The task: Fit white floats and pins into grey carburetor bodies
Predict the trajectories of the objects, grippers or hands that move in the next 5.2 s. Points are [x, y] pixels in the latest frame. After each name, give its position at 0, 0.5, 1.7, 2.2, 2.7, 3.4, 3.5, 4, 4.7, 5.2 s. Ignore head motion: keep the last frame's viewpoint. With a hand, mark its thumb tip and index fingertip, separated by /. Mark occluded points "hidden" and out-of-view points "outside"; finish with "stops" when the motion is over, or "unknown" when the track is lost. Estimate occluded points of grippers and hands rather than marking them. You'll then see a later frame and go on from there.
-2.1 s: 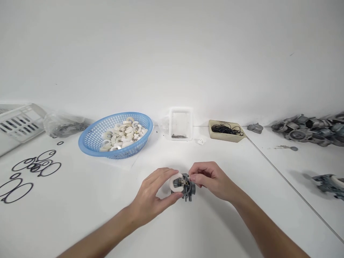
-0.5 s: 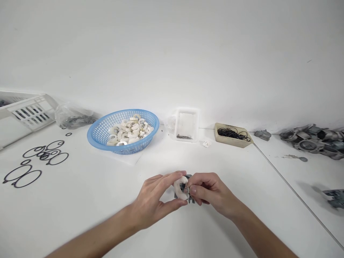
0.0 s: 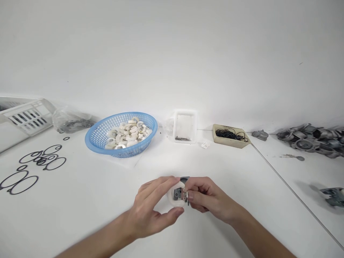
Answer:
grey carburetor body: [185, 188] [185, 188] [195, 191] [196, 190] [196, 190] [194, 191] [194, 191] [190, 191] [183, 194] [181, 193]
white plastic float: [177, 194] [178, 186] [185, 182] [186, 182] [186, 182] [187, 184] [186, 185] [184, 185] [182, 189] [180, 189]
left hand: [181, 208]/[182, 181] [180, 195]/[181, 176] [186, 188]/[188, 176] [185, 187]/[188, 176] [185, 186]/[188, 175] [188, 191]/[189, 177] [188, 192]/[188, 178] [188, 193]/[188, 180] [187, 200]/[186, 183] [188, 205]/[186, 182]
right hand: [186, 194]/[186, 202] [196, 178]/[188, 178] [199, 172]/[193, 173] [200, 169]/[194, 170] [200, 169]/[195, 170] [193, 181]/[189, 180] [193, 182]/[189, 181] [191, 185]/[187, 182] [195, 135]/[196, 138] [181, 140]/[184, 138]

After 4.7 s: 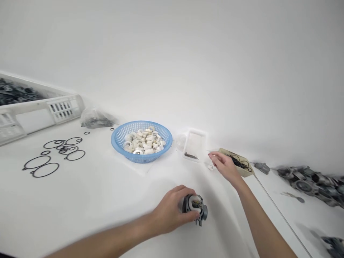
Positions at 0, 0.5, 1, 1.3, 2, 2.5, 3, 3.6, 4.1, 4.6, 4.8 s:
grey carburetor body: [197, 209] [194, 208] [194, 210] [195, 209] [200, 200] [200, 200] [200, 200] [199, 207] [200, 208] stops
small metal pin: hidden hidden hidden [205, 190] [203, 223] [202, 224] [201, 220] [202, 195] stops
left hand: [198, 216]/[198, 199] [199, 221]/[197, 199] [198, 221]/[196, 200] [195, 216]/[196, 200] [199, 223]/[207, 217] [197, 225]/[207, 220] [195, 219]/[206, 215] [196, 210]/[197, 193] [196, 210]/[199, 197] [195, 209]/[200, 198] [196, 209]/[203, 199]
right hand: [208, 155]/[206, 158] [190, 156]/[192, 155] [194, 155]/[195, 156] [202, 187]/[205, 189] [205, 232]/[202, 227] [205, 237]/[206, 231] [201, 225]/[203, 216] [203, 193]/[204, 192] [203, 196]/[204, 196] [205, 194]/[203, 195] [205, 194]/[202, 196]

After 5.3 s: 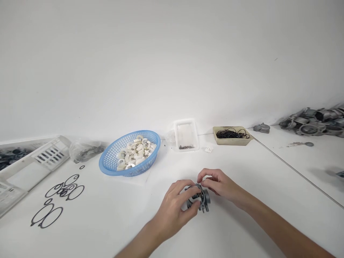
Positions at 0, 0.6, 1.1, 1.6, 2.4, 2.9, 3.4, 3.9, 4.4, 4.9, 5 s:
right hand: [201, 182]/[199, 186] [201, 184]/[201, 188] [200, 183]/[200, 188] [200, 183]/[200, 188] [200, 185]/[200, 189] [208, 191]/[198, 184] [206, 198]/[196, 188] stops

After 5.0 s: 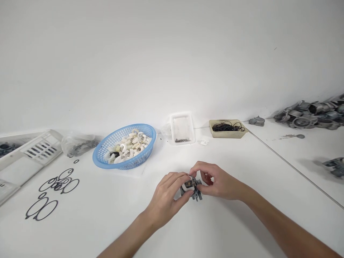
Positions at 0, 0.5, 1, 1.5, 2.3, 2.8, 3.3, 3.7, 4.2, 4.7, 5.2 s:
right hand: [198, 188]/[191, 181] [199, 188]/[191, 181] [199, 187]/[190, 181] [199, 189]/[190, 179] [201, 189]/[191, 181] [200, 189]/[191, 182] [200, 188]/[192, 183] [200, 188]/[192, 183] [200, 188]/[192, 183] [201, 188]/[193, 181] [195, 198]/[187, 181]

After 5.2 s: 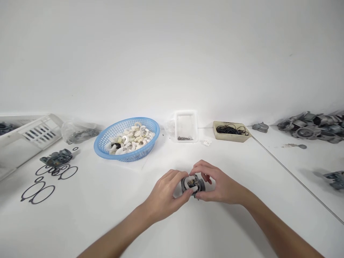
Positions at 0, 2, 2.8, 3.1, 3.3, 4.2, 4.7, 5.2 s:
grey carburetor body: [194, 186] outside [320, 170] stops
white plastic float: [191, 183] hidden hidden hidden hidden [336, 166] stops
left hand: [190, 189]/[191, 179] [182, 177]/[184, 170] [181, 176]/[183, 170] [181, 177]/[183, 170] [181, 178]/[183, 172] [262, 243]/[262, 213] outside/[294, 252] outside/[293, 245]
right hand: [197, 196]/[190, 179] [343, 142]/outside unknown

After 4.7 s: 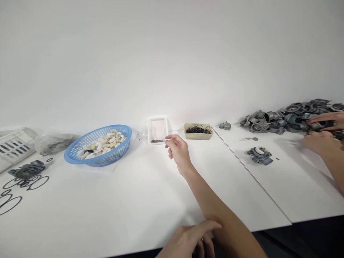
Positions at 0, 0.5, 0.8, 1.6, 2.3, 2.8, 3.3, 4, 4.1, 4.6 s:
grey carburetor body: [28, 171] [28, 171] [28, 171] [28, 171] [28, 171] [28, 171] [30, 176] [27, 172] [22, 164] [90, 138]
left hand: outside/[218, 219] outside/[221, 215] [218, 255]/[202, 193] [224, 257]/[212, 205] [88, 190]/[96, 184] [26, 169]/[19, 164] [27, 171]/[25, 169] [27, 162]/[26, 161] [26, 157]/[23, 155] [89, 134]/[93, 125]
right hand: [166, 141]/[165, 139] [167, 140]/[166, 139] [165, 141]/[165, 140] [162, 145]/[162, 143] [156, 152]/[159, 149] [156, 152]/[159, 149] [159, 156]/[163, 152] [160, 159]/[164, 157] [159, 157]/[163, 157] [149, 165]/[149, 152]

